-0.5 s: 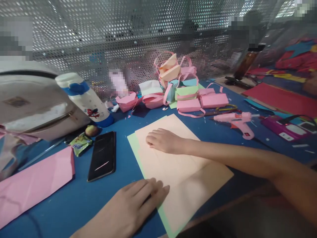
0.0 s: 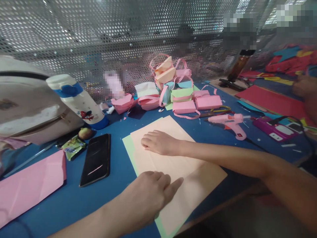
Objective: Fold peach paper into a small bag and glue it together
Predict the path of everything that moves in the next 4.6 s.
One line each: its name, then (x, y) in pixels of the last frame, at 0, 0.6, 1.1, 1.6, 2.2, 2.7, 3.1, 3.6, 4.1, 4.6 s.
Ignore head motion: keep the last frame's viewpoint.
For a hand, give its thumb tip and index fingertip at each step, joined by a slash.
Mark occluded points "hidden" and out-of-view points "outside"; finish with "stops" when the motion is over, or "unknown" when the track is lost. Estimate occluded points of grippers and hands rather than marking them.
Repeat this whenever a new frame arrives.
creased peach paper sheet: (172, 162) (172, 158) (168, 158) (172, 161) (173, 165) (169, 165) (165, 168) (165, 167) (165, 168) (163, 164)
left hand: (161, 196)/(183, 179) (179, 183)/(199, 166) (197, 177)/(199, 173) (179, 192)/(192, 177) (167, 216)/(178, 186) (156, 181)/(168, 171) (133, 148)/(136, 142) (134, 148)/(139, 159) (134, 149)/(131, 165) (135, 149)/(142, 156)
right hand: (143, 148)/(146, 148) (144, 148)/(146, 148) (143, 149)/(146, 148) (143, 149)/(146, 150) (143, 149)/(145, 150) (150, 153)/(151, 147) (148, 147)/(153, 145) (148, 148)/(152, 146) (146, 145)/(150, 147) (143, 138)/(147, 140)

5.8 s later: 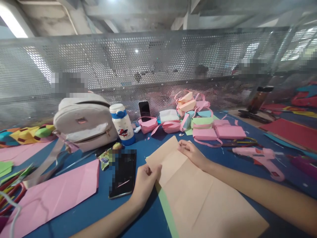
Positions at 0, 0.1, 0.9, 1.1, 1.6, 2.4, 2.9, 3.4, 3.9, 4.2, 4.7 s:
creased peach paper sheet: (183, 176) (183, 175) (181, 179) (182, 181) (197, 192) (202, 191) (210, 197) (200, 198) (196, 192) (195, 189) (194, 187)
left hand: (165, 163)/(160, 173) (165, 163)/(162, 171) (165, 167)/(161, 176) (166, 169)/(162, 175) (167, 174)/(166, 162) (178, 197)/(184, 192) (185, 213)/(188, 207) (191, 230)/(197, 223) (172, 211)/(182, 199) (173, 209)/(183, 199) (172, 203)/(180, 194)
right hand: (176, 148)/(179, 151) (176, 148)/(180, 150) (176, 152)/(175, 153) (177, 153)/(178, 152) (186, 161)/(192, 161) (187, 164)/(183, 161) (186, 165)/(191, 164) (173, 172)/(177, 171) (173, 172)/(178, 170) (173, 171)/(180, 172) (172, 170)/(180, 172)

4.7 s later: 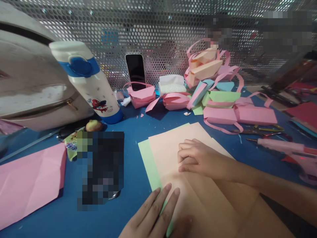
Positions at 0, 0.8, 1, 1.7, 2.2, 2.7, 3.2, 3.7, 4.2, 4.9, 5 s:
creased peach paper sheet: (211, 200) (219, 224) (223, 230) outside (225, 235) (218, 215) (213, 208) (216, 222) (210, 206) (224, 223) (225, 224)
left hand: (176, 221)/(188, 206) outside/(195, 219) outside/(197, 228) outside outside outside/(197, 215) outside outside outside/(208, 232) outside/(216, 225) outside/(218, 226)
right hand: (176, 167)/(187, 170) (186, 194)/(190, 192) (191, 201)/(193, 197) (192, 200)/(194, 201) (191, 197)/(193, 201) (206, 233)/(182, 180) (214, 173)/(206, 144) (217, 237)/(195, 186) (244, 201)/(237, 170) (250, 234)/(227, 200) outside/(225, 228)

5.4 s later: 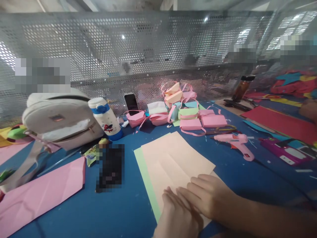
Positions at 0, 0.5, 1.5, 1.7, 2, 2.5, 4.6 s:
creased peach paper sheet: (182, 186) (171, 180) (163, 163) (163, 163) (163, 163) (164, 163) (168, 176)
left hand: (193, 206)/(183, 199) (151, 200)/(162, 184) (145, 161)/(148, 165) (145, 162)/(148, 166) (146, 162)/(147, 168) (145, 161)/(146, 165) unknown
right hand: (187, 192)/(187, 197) (197, 185)/(186, 181) (178, 159)/(187, 164) (177, 158)/(185, 163) (178, 157)/(183, 164) (178, 161)/(181, 157) (194, 186)/(194, 192)

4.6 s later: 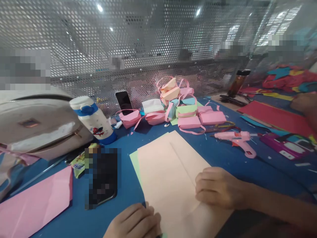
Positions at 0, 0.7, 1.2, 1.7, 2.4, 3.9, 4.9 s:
creased peach paper sheet: (170, 183) (167, 186) (166, 181) (161, 174) (161, 175) (159, 170) (156, 171)
right hand: (201, 195)/(200, 200) (197, 193)/(194, 197) (196, 188)/(192, 190) (184, 189)/(189, 185) (182, 187)/(187, 186) (182, 174)/(185, 173) (176, 169)/(182, 172)

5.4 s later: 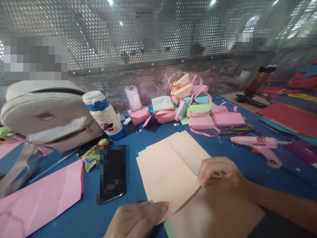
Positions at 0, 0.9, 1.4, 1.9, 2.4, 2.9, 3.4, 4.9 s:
creased peach paper sheet: (167, 180) (182, 185) (188, 159) (183, 174) (183, 172) (183, 174) (182, 176) (180, 186)
left hand: (152, 237)/(166, 209) (152, 191)/(165, 177) (160, 170)/(163, 183) (162, 159)/(153, 180) (166, 162)/(162, 171) (166, 163)/(159, 173) (166, 166)/(158, 176) (156, 179)/(170, 182)
right hand: (203, 184)/(202, 187) (210, 205)/(201, 204) (211, 153)/(197, 138) (195, 164)/(185, 152) (195, 164)/(186, 153) (189, 166)/(185, 158) (190, 163)/(182, 154) (197, 168)/(184, 178)

